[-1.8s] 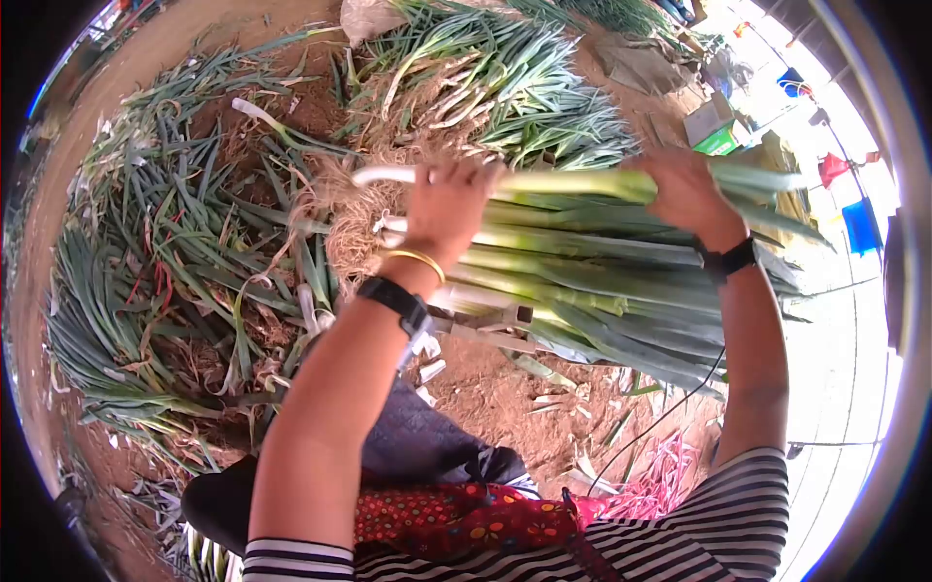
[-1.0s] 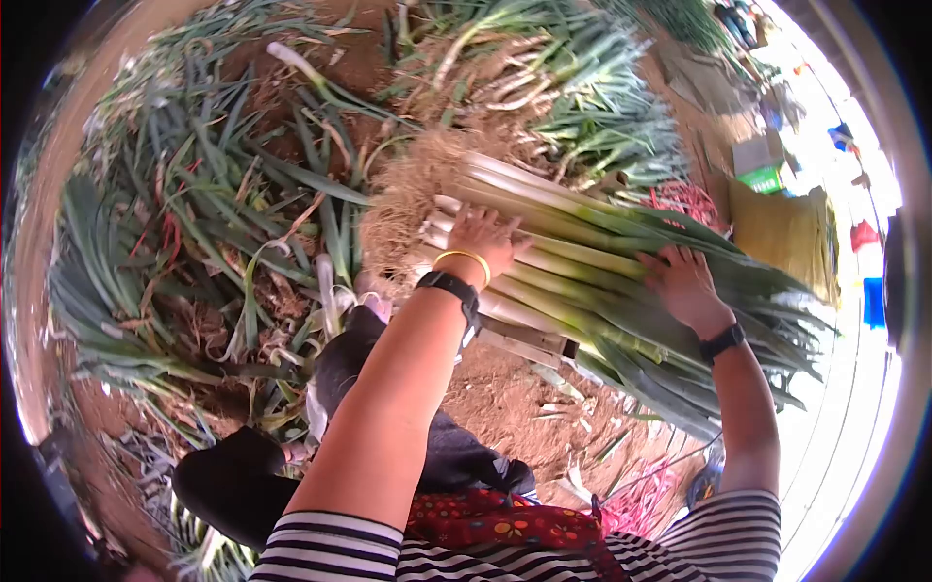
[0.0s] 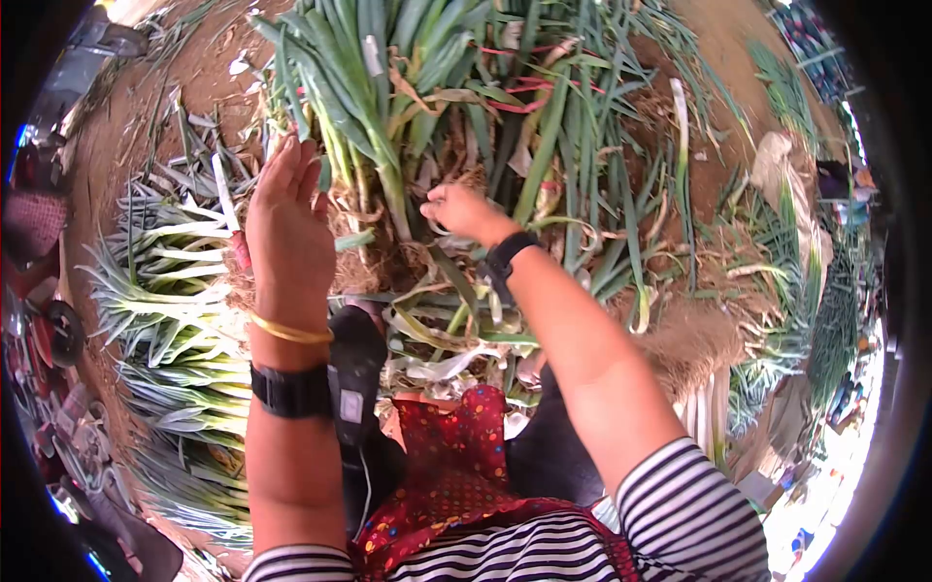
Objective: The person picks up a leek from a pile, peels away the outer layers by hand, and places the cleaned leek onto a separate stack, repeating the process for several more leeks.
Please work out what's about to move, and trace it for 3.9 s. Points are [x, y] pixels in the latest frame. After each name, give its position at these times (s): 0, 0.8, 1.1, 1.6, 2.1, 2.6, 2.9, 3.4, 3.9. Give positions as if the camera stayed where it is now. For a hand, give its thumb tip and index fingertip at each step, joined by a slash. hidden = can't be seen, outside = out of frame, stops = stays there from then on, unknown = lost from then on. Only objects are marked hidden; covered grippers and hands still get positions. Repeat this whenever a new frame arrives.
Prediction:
large leek with straight stalk: [382, 153] [354, 101] [259, 186] [281, 247] [296, 236] [254, 232] [198, 266] [278, 317] [220, 361]
long green leek leaf with white sheath: hidden hidden [378, 150] [351, 464] [388, 531] [445, 484] [408, 502] [422, 507] [422, 507]
left hand: [284, 155]/[296, 135] [248, 147]/[268, 132] [266, 119]/[326, 118] [217, 150]/[258, 133] [248, 136]/[290, 132] [169, 175]/[210, 155] [157, 198]/[190, 171] [279, 199]/[315, 170] [178, 197]/[221, 194]
right hand: [423, 209]/[432, 199] [401, 133]/[398, 137] [422, 257]/[403, 246] outside/[444, 563] outside [595, 532]/[598, 520] [558, 383]/[579, 334] [294, 257]/[344, 213] [454, 290]/[425, 272]

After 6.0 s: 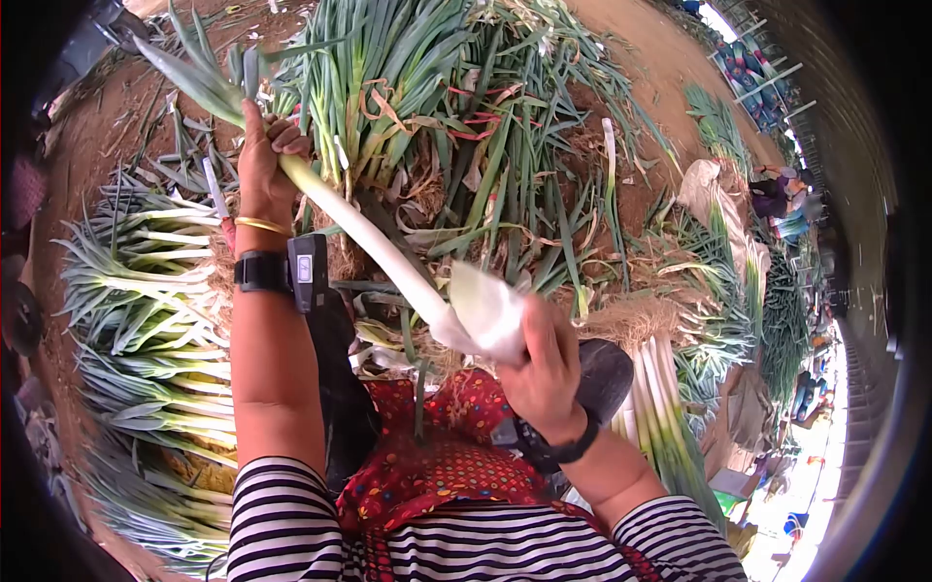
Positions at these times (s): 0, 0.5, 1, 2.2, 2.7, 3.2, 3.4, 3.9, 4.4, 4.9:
large leek with straight stalk: [296, 169] [289, 168] [743, 318] [696, 418] [693, 403] hidden hidden hidden hidden hidden
bunch of thin leeks: hidden hidden hidden hidden hidden [337, 144] [337, 144] [336, 154] [375, 129] [400, 141]
left hand: [244, 105]/[268, 122] [231, 105]/[251, 132] [767, 326]/[749, 329] [660, 380]/[665, 365] [666, 373]/[668, 352] [320, 122]/[314, 116] [242, 129]/[246, 123] [242, 113]/[250, 110] [252, 109]/[263, 109] [326, 96]/[335, 101]
right hand: [513, 325]/[511, 305] [529, 332]/[531, 300] [817, 236]/[822, 221] [690, 465]/[700, 453] [685, 461]/[695, 446] [548, 209]/[546, 181] [389, 170]/[408, 157] [335, 203]/[363, 182] [387, 171]/[378, 161] [423, 178]/[424, 161]

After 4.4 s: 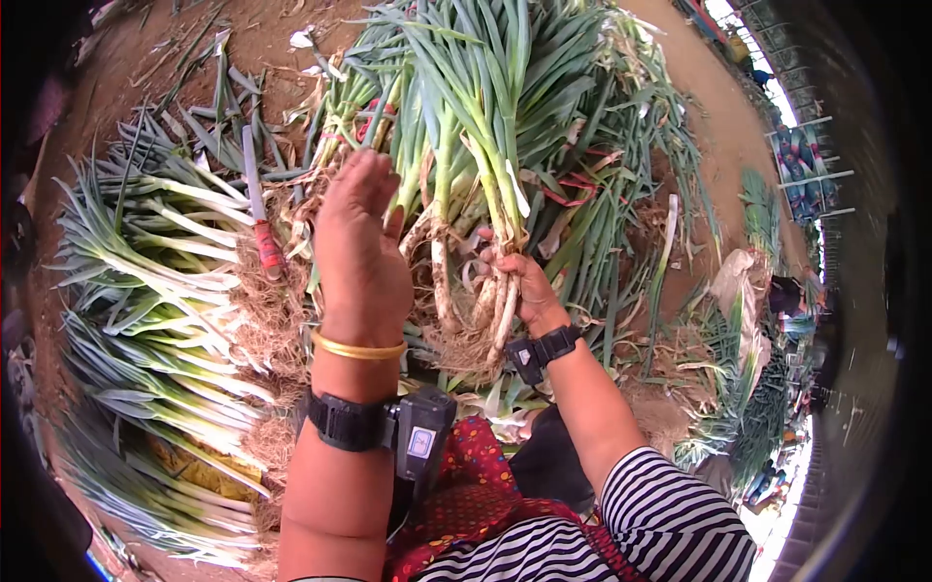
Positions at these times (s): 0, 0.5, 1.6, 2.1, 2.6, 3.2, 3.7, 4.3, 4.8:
bunch of thin leeks: [499, 204] [519, 221] [770, 508] [755, 420] hidden hidden hidden hidden hidden
large leek with curved stalk: hidden hidden hidden hidden [552, 233] [502, 181] [655, 328] [690, 452] [664, 491]
left hand: [361, 157]/[372, 150] [487, 182]/[481, 175] [802, 483]/[811, 447] [637, 317]/[638, 289] [472, 183]/[492, 210] [446, 176]/[451, 178] [518, 239]/[503, 223] [772, 463]/[749, 387] [748, 540]/[744, 446]
right hand: [499, 262]/[483, 234] [530, 273]/[533, 248] [756, 506]/[762, 500] [736, 447]/[732, 441] [608, 253]/[596, 255] [498, 264]/[482, 260] [617, 464]/[594, 447] [641, 505]/[672, 471] [662, 516]/[653, 489]

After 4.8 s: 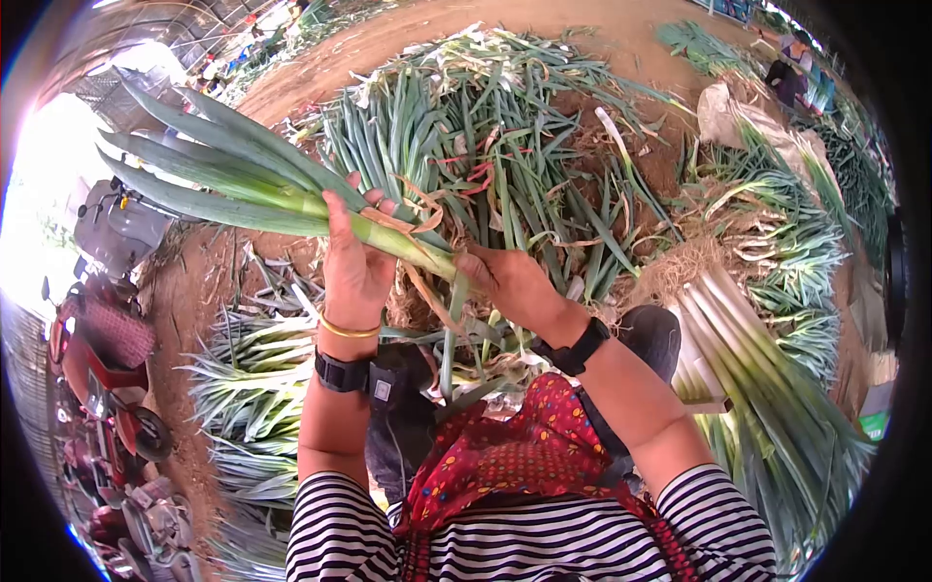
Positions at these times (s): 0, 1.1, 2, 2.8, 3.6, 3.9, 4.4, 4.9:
large leek with curved stalk: [382, 236] [401, 246] [337, 255] [297, 265] [400, 246] [364, 251] [279, 267] [252, 260]
broad green leek leaf with sheath: hidden hidden [478, 324] [605, 214] hidden hidden hidden hidden
narrow leek leaf with brown sheath: hidden hidden hidden hidden [414, 165] [500, 183] [545, 259] [484, 235]
left hand: [326, 196]/[356, 181] [355, 229]/[397, 201] [291, 201]/[313, 222] [247, 238]/[274, 239] [366, 217]/[389, 214] [316, 220]/[355, 216] [216, 235]/[259, 217] [188, 241]/[231, 211]
right hand: [461, 264]/[465, 259] [484, 267]/[477, 285] [589, 362]/[565, 368] [638, 287]/[633, 271] [444, 234]/[447, 238] [517, 213]/[508, 216] [582, 272]/[592, 276] [491, 262]/[497, 241]

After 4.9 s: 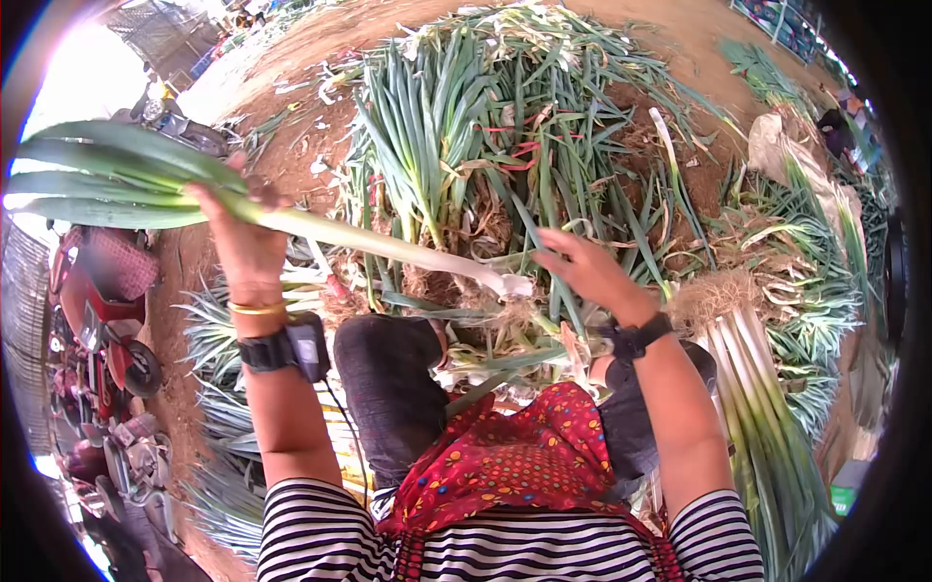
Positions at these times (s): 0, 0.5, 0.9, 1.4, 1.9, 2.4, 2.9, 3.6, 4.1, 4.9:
large leek with curved stalk: [265, 214] [409, 221] [416, 219] [434, 260] [366, 230] [390, 206] [325, 220] [370, 198] [366, 204] [344, 191]
thin white leek skin: hidden hidden hidden hidden [545, 282] [484, 264] [609, 245] hidden hidden hidden
wide white leek skin: hidden hidden hidden hidden hidden hidden hidden [548, 279] [606, 293] [522, 297]
left hand: [188, 189]/[247, 156] [334, 166]/[418, 147] [340, 169]/[418, 134] [336, 227]/[478, 185] [253, 191]/[369, 130] [342, 158]/[370, 143] [260, 176]/[298, 152] [394, 175]/[428, 170] [321, 156]/[350, 170] [310, 155]/[321, 175]
right hand: [543, 260]/[549, 234] [440, 235]/[431, 240] [469, 240]/[456, 235] [463, 279]/[475, 285] [582, 244]/[582, 244] [482, 271]/[491, 251] [613, 240]/[603, 240] [569, 258]/[548, 257] [626, 302]/[616, 291] [544, 320]/[542, 294]

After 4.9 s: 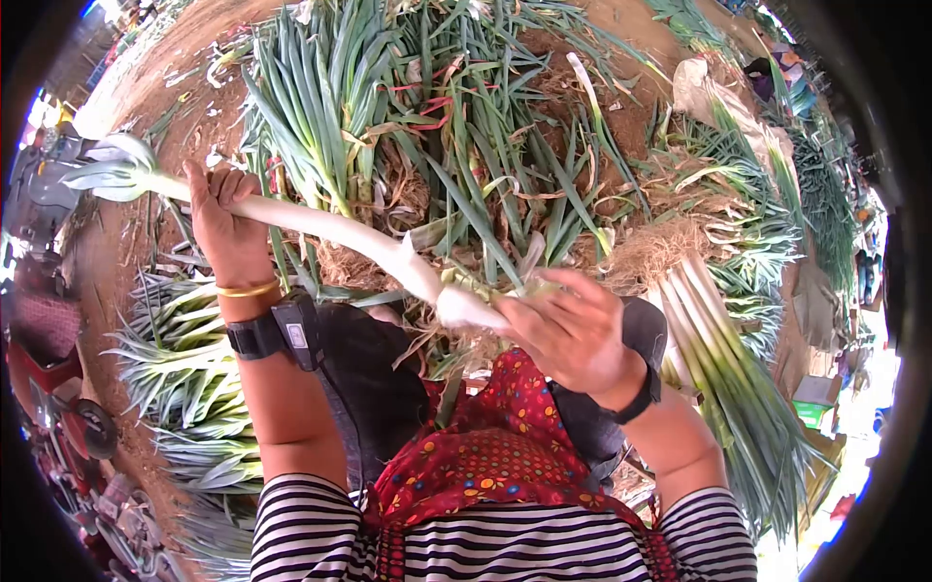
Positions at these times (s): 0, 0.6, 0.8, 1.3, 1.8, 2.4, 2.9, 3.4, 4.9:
large leek with curved stalk: [233, 202] [226, 252] [227, 294] [319, 180] [376, 117] outside [809, 320] [764, 339] [742, 326]
left hand: [185, 167]/[203, 189] [198, 181]/[226, 205] [165, 193]/[202, 226] [229, 88]/[274, 140] [313, 27]/[340, 81] outside [782, 317]/[785, 295] [733, 328]/[735, 308] [589, 230]/[583, 197]
right hand: [511, 331]/[507, 303] [492, 284]/[497, 257] [539, 290]/[548, 280] [623, 287]/[624, 275] [631, 284]/[642, 254] [590, 378]/[592, 361] [818, 361]/[832, 327] [773, 389]/[778, 374] [732, 337]/[737, 307]

